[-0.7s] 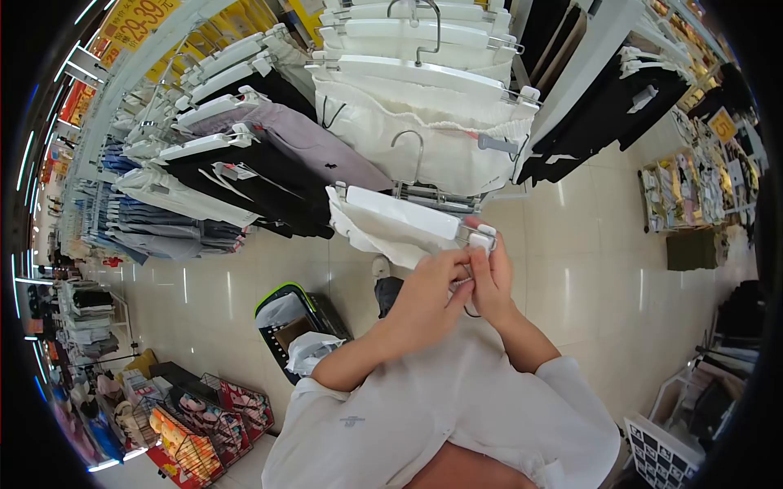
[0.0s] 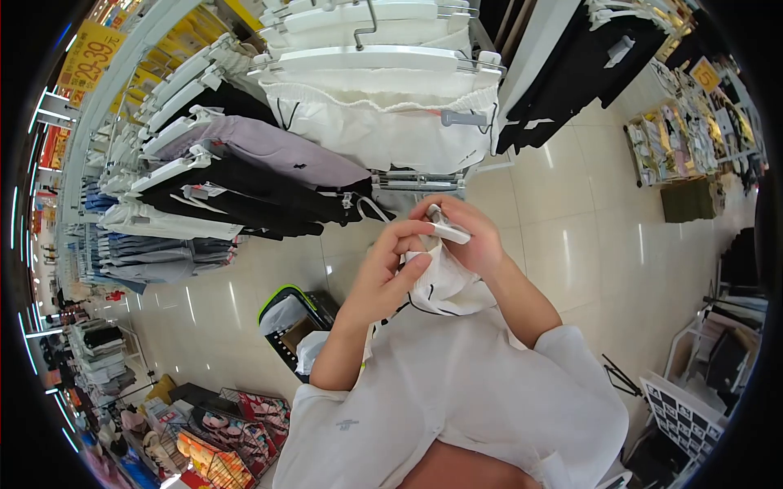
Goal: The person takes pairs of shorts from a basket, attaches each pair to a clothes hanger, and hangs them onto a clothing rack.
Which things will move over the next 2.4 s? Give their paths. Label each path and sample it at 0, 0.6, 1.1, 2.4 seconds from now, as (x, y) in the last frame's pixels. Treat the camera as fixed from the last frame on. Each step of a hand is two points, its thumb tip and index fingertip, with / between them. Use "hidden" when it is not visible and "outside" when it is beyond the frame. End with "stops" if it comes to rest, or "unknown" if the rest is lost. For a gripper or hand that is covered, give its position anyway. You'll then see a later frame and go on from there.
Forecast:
left hand: (425, 259)/(428, 230) (430, 255)/(431, 217) (428, 269)/(424, 223) (410, 266)/(399, 233)
right hand: (451, 204)/(417, 209) (450, 166)/(434, 211) (474, 162)/(441, 217) (440, 164)/(431, 200)

